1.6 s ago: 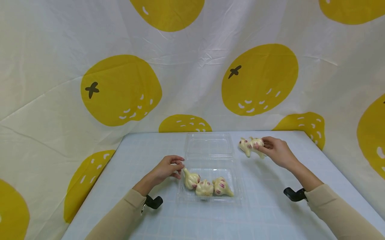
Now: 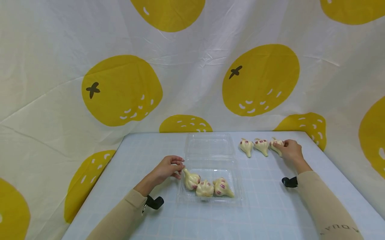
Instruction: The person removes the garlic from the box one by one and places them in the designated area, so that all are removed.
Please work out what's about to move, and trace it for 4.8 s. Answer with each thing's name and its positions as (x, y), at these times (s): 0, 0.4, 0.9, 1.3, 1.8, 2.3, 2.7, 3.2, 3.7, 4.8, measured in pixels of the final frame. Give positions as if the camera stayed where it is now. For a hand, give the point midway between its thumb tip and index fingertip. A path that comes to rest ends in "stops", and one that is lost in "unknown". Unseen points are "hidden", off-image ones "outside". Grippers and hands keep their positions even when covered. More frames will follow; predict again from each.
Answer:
right hand: (282, 144) (282, 145) (287, 147) (281, 152) (262, 160) (248, 167) (237, 174) (234, 176) (224, 181) (217, 190)

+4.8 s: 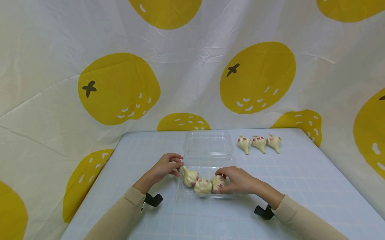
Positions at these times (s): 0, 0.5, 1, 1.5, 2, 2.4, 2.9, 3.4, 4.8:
white garlic bulb with purple marks: (218, 183) (219, 174) (225, 164) (241, 154) (249, 156) (251, 161) stops
right hand: (216, 187) (217, 177) (224, 164) (241, 152) (249, 155) (250, 159) (249, 159) (250, 160) (240, 167)

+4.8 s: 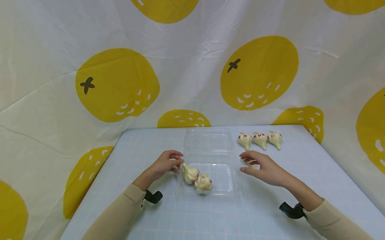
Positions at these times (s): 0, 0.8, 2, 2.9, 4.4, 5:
white garlic bulb with purple marks: (203, 183) (203, 183) (204, 183) (206, 179) (258, 148) (266, 154)
right hand: (240, 165) (213, 181) (207, 185) (203, 180) (260, 147) (267, 151)

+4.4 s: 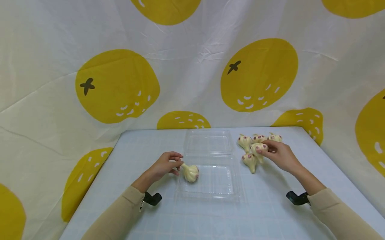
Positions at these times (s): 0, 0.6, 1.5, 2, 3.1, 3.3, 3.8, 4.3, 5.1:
white garlic bulb with purple marks: (259, 150) (266, 155) stops
right hand: (260, 148) (268, 152) (268, 155) (270, 153) (233, 166) (224, 170) (204, 177) (193, 178) (188, 169)

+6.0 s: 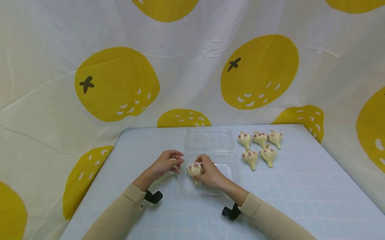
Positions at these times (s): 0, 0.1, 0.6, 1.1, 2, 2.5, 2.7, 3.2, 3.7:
white garlic bulb with purple marks: (194, 171) (194, 171) (192, 172) (192, 173) (229, 157) (250, 152) (261, 145) (287, 141) (286, 152)
right hand: (194, 171) (195, 171) (190, 174) (191, 174) (228, 157) (249, 150) (262, 144) (289, 140) (290, 149)

